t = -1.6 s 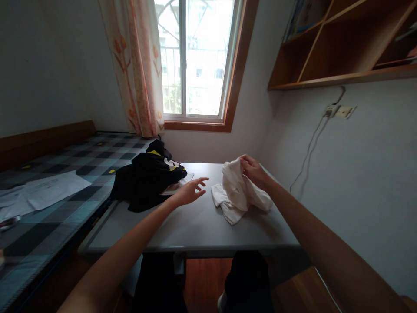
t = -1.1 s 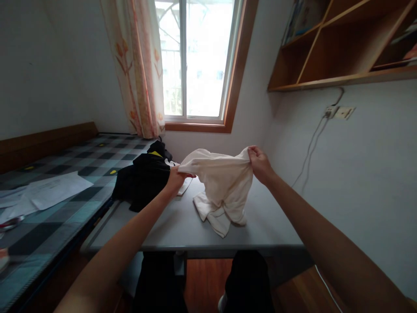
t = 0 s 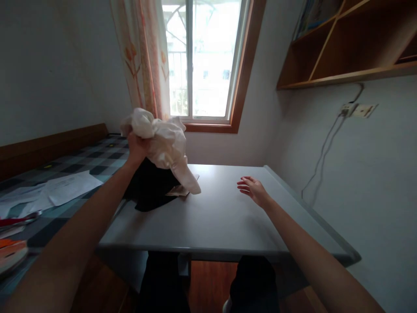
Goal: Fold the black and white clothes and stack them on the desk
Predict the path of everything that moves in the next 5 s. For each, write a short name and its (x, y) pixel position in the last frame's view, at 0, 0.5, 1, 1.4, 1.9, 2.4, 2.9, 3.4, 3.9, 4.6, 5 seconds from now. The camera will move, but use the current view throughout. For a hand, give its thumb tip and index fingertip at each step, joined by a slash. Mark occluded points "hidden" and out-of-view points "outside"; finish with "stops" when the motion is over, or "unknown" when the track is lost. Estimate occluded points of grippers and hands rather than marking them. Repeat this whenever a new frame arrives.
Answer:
white T-shirt: (164, 144) (170, 167) (164, 167) (164, 168) (164, 168) (164, 168) (164, 168) (164, 168) (164, 168) (169, 168) (215, 179)
left hand: (152, 135)/(150, 134) (164, 157)/(162, 144) (182, 175)/(179, 166) (217, 191)/(218, 181) (223, 203)/(220, 191) unknown
right hand: (241, 178)/(242, 179) (238, 180)/(239, 182) (240, 182)/(240, 184) (247, 183)/(247, 191) (236, 189)/(241, 183) unknown

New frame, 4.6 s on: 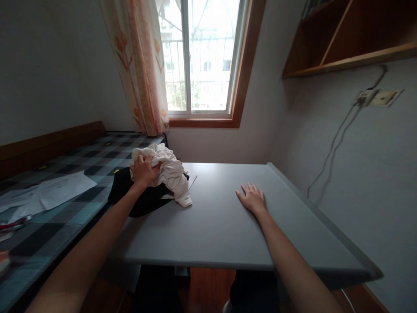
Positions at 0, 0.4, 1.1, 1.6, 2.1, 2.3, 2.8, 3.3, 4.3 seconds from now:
white T-shirt: (163, 169) (211, 181) (235, 198) (233, 198) (236, 198) (236, 198) (236, 198) (236, 198) (234, 205)
left hand: (163, 160)/(155, 158) (207, 174)/(209, 163) (201, 195)/(206, 193) (195, 190)/(198, 189) (196, 191)/(198, 188) (195, 192)/(198, 190) (198, 196)/(201, 193) (198, 196)/(201, 194) (203, 202)/(204, 194)
right hand: (237, 192)/(242, 186) (251, 182)/(244, 182) (265, 183)/(265, 184) (270, 186)/(269, 189) (303, 199)/(308, 206) (303, 198)/(310, 207) (304, 199)/(309, 208) (301, 196)/(303, 197) (285, 199)/(281, 204)

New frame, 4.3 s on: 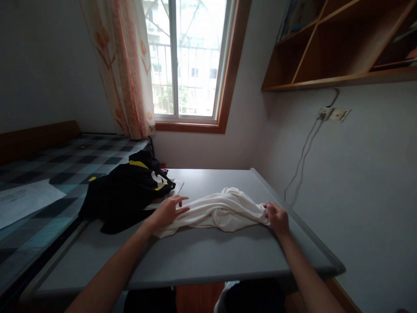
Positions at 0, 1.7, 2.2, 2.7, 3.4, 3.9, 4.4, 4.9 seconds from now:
white T-shirt: (220, 211) (228, 187) (222, 177) (226, 207) (216, 219) (209, 226) (186, 226) (182, 208)
left hand: (190, 211)/(190, 201) (181, 169)/(184, 169) (189, 190)/(187, 191) (194, 194)/(191, 187) (199, 200)/(200, 195) (221, 198)/(223, 194) (192, 197)/(193, 199) (161, 186)/(160, 187)
right hand: (266, 203)/(263, 208) (257, 164)/(258, 167) (270, 194)/(272, 195) (262, 205)/(258, 193) (266, 199)/(266, 201) (228, 189)/(222, 187) (210, 194)/(201, 189) (233, 159)/(233, 159)

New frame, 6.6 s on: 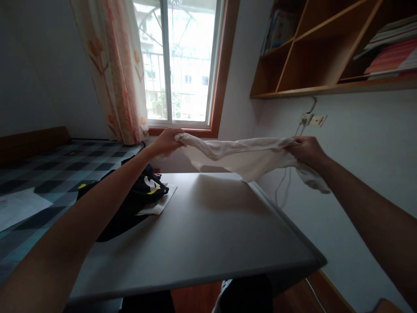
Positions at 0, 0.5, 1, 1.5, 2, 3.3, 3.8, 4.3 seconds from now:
white T-shirt: (238, 156) (248, 218) (223, 234) (218, 228) (218, 223) (234, 222) (233, 222) (230, 220)
right hand: (283, 145)/(282, 144) (277, 146)/(276, 145) (237, 195)/(235, 196) (229, 181)/(228, 175) (222, 182)/(226, 177) (257, 184)/(261, 187) (268, 182)/(272, 183) unknown

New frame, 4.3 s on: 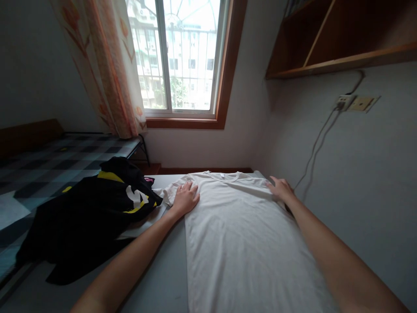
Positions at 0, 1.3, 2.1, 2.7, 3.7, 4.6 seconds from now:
white T-shirt: (240, 235) (229, 236) (231, 239) (236, 246) (229, 244) (229, 244)
black garment with yellow and white print: (122, 189) (122, 189) (122, 189) (122, 189) (124, 191) (173, 207)
left hand: (199, 194)/(198, 187) (199, 191)/(195, 185) (199, 190)/(199, 187) (208, 216)/(208, 203) (137, 171)/(119, 155) (174, 200)/(177, 182)

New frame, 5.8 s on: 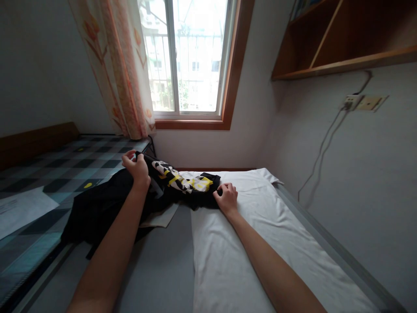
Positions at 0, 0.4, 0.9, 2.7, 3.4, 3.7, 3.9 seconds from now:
black garment with yellow and white print: (182, 184) (185, 187) (188, 187) hidden (232, 194) (229, 186) (222, 192)
left hand: (141, 150)/(138, 144) (183, 202)/(191, 188) (198, 191)/(205, 187) (192, 189)/(187, 185) (212, 210)/(217, 188) (207, 180)/(209, 179) (193, 172)/(193, 167)
right hand: (217, 191)/(217, 189) (208, 194)/(208, 188) (212, 191)/(208, 189) unknown

